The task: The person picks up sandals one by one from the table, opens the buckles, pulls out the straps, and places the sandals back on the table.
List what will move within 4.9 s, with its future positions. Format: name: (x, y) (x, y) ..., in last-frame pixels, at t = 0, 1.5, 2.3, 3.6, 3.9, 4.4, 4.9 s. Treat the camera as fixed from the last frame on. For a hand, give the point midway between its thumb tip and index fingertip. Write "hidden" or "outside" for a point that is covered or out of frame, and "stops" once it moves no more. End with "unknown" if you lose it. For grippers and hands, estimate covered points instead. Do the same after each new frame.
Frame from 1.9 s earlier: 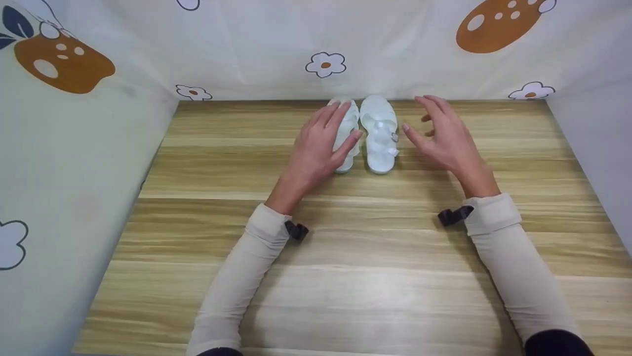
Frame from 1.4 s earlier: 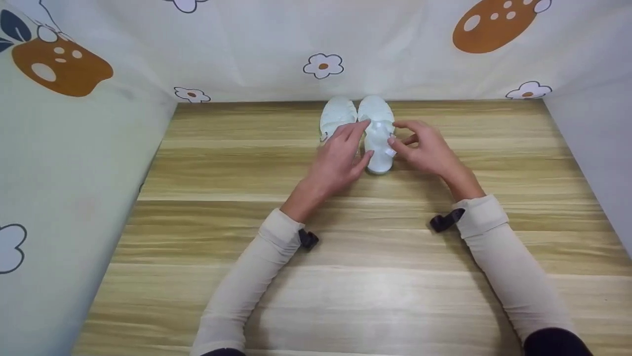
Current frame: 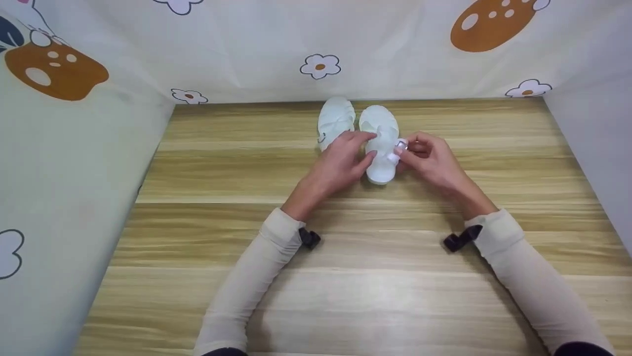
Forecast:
white buckled sandal: (380, 144) (376, 188) stops
left hand: (371, 147) (376, 197) (386, 200) stops
right hand: (393, 153) (393, 207) stops

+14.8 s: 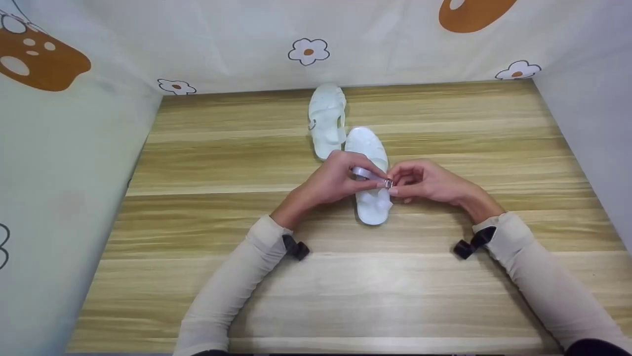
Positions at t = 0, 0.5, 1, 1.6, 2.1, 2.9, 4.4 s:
white buckled sandal: (369, 176) (370, 175) (371, 175) (370, 176) (376, 149) (385, 122) (382, 116)
left hand: (380, 185) (375, 174) (362, 152) (360, 179) (368, 157) (376, 126) (326, 96)
right hand: (385, 193) (385, 192) (385, 183) (382, 177) (388, 158) (396, 124) (354, 110)

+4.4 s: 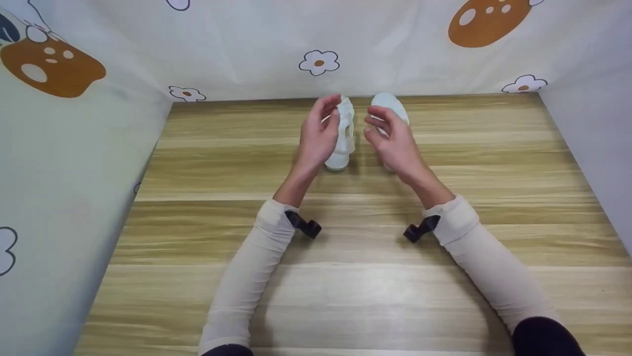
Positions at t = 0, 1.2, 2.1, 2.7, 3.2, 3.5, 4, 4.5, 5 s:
white buckled sandal: (341, 133) (337, 137) (351, 171) (353, 186) stops
left hand: (336, 107) (313, 133) (331, 161) (332, 174) (335, 186) (335, 199) stops
right hand: (363, 121) (347, 134) (365, 171) (369, 186) (368, 172) (348, 179) (340, 200) stops

